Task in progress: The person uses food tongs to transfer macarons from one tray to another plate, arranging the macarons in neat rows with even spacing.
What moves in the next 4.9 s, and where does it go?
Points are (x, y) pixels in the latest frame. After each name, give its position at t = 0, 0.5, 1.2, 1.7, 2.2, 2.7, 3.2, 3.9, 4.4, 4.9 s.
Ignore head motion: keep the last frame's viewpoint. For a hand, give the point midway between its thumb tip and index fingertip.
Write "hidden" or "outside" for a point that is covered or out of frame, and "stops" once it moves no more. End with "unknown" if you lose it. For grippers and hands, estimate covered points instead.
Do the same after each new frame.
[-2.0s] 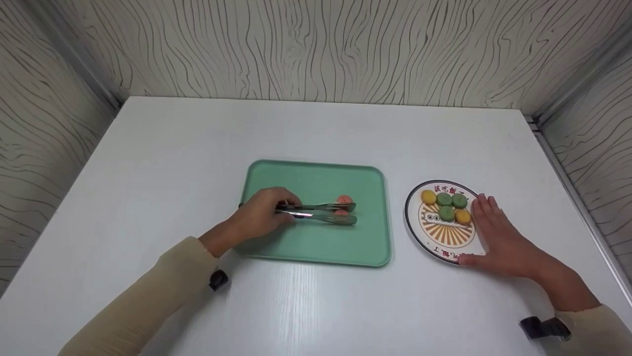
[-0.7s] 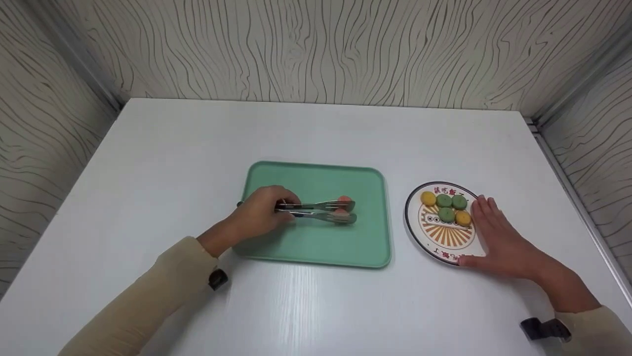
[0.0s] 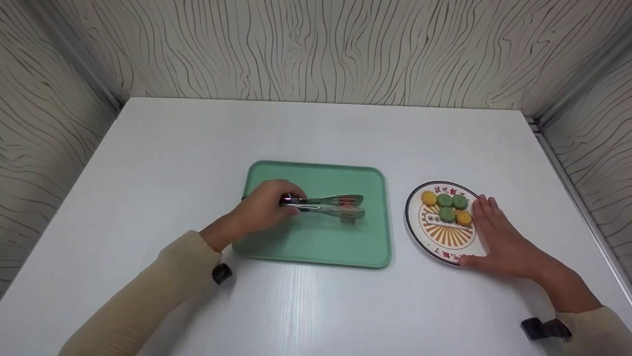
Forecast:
metal tongs: (310, 204) (326, 201) (357, 196) (372, 196) (385, 197) (392, 198) stops
pink macaron: (348, 207) (364, 206) (395, 202) (411, 202) (424, 203) (428, 206) (428, 214) stops
left hand: (311, 215) (328, 213) (360, 209) (373, 205) (386, 207) (393, 208) stops

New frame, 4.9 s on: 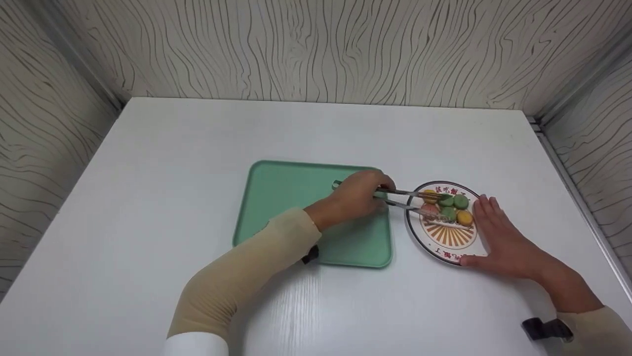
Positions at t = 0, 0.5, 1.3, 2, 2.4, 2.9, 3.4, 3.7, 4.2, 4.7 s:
metal tongs: (395, 198) (396, 192) (380, 190) (356, 189) (340, 191) (324, 193) (312, 194) (306, 196) stops
left hand: (397, 206) (399, 201) (382, 200) (361, 203) (346, 203) (329, 203) (318, 205) (312, 207) stops

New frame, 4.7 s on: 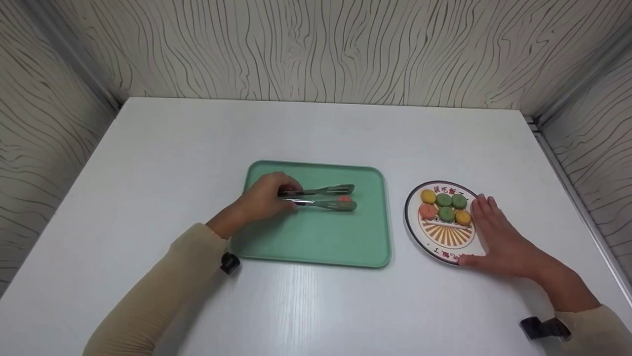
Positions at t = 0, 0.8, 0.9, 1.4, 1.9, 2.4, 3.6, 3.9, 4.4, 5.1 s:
metal tongs: (302, 197) (305, 198) (306, 198) (306, 197) (315, 193) (339, 195) (384, 211) (390, 216) stops
pink macaron: (345, 201) (347, 198) (347, 198) (348, 199) (357, 194) (381, 199) (426, 217) (431, 222) stops
left hand: (308, 209) (310, 211) (311, 210) (311, 210) (319, 205) (343, 205) (384, 220) (389, 225) stops

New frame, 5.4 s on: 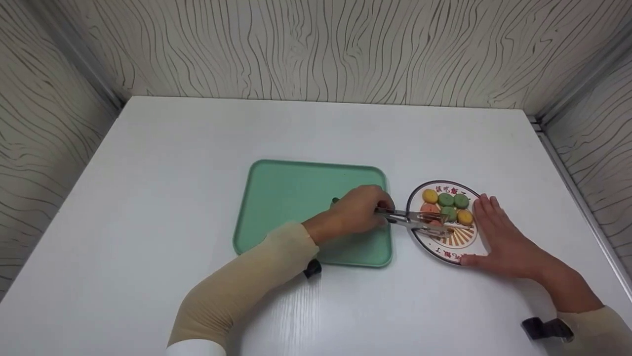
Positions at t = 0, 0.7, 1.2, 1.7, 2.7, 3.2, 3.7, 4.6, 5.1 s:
metal tongs: (395, 217) (395, 216) (393, 214) (391, 213) (352, 189) (327, 187) (292, 185) (232, 182) (199, 187)
left hand: (396, 225) (395, 224) (394, 223) (392, 223) (355, 201) (331, 199) (296, 196) (234, 195) (204, 200)

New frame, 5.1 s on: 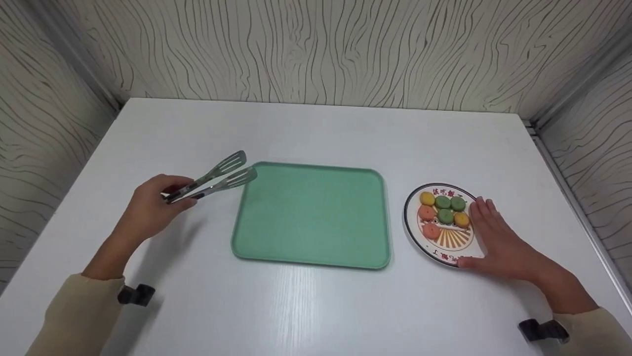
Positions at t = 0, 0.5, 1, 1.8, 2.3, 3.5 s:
metal tongs: (197, 189) (174, 192) (167, 192) (177, 204) (180, 206) (181, 208)
left hand: (202, 202) (183, 205) (176, 204) (186, 211) (190, 213) (195, 191)
right hand: (472, 241) (471, 242) (472, 241) (471, 241) (471, 242) (474, 223)

